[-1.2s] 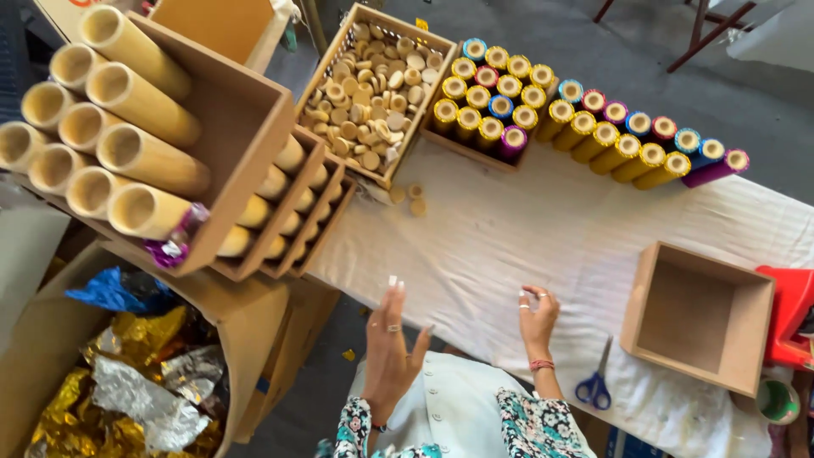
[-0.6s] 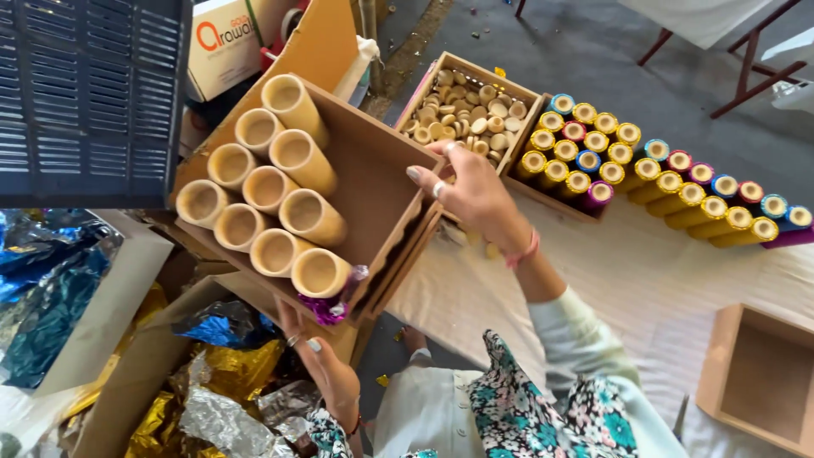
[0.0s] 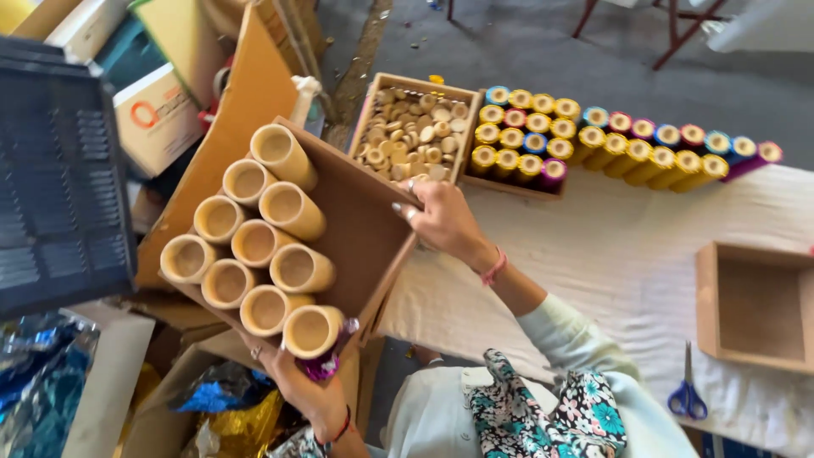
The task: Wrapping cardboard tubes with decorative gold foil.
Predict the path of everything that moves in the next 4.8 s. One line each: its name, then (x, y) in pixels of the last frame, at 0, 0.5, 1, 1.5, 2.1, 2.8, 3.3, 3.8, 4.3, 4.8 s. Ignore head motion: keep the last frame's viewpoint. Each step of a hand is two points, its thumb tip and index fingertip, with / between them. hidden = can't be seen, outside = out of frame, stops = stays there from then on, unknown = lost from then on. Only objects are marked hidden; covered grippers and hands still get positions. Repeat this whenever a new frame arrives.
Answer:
brown tray of bare cardboard tubes: (303, 244) (549, 272) (753, 331) (772, 291) (757, 282) (770, 293) (774, 297) (765, 300) (771, 311) (790, 304)
bare cardboard tube: (301, 268) (301, 268) (301, 268) (301, 268) (301, 268) (301, 268) (301, 268) (301, 268) (301, 268) (786, 298)
left hand: (278, 347)/(236, 316) (479, 344)/(466, 289) (690, 295)/(680, 274) (726, 301)/(691, 269) (712, 301)/(673, 273) (717, 272)/(695, 246) (558, 288)/(552, 286) (652, 325)/(638, 303) (648, 318)/(638, 301) (498, 310)/(505, 310)
right hand: (400, 210)/(396, 195) (628, 305)/(628, 287) (761, 401)/(764, 399) (804, 342)/(806, 334) (802, 331)/(805, 325) (774, 359)/(773, 356) (796, 354)/outside (782, 345)/(798, 342) (791, 366)/(808, 366) (778, 319)/(803, 302)

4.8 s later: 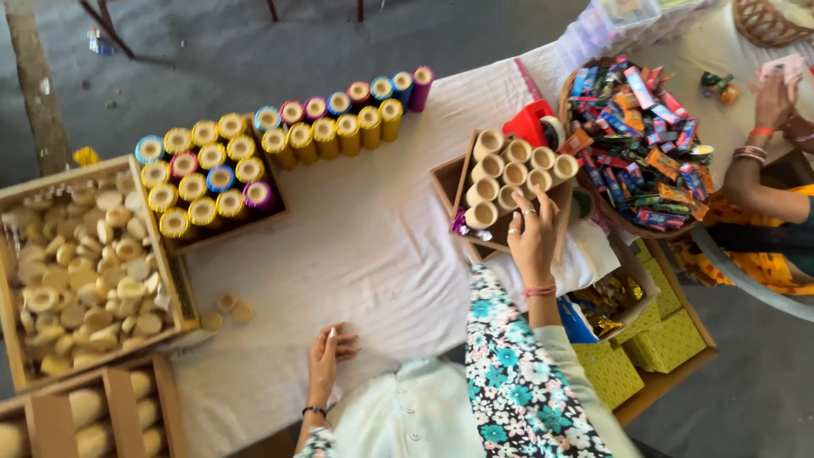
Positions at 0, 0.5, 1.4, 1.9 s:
bare cardboard tube: (509, 200) (505, 251) (348, 283) hidden
small white cloth: hidden hidden (355, 350) (356, 277)
left hand: (334, 333)/(345, 326) (268, 369)/(290, 353) (353, 362)/(350, 352) (351, 336)/(327, 314)
right hand: (518, 217)/(522, 195) (497, 261)/(511, 270) (359, 343)/(353, 321) (354, 301)/(342, 283)

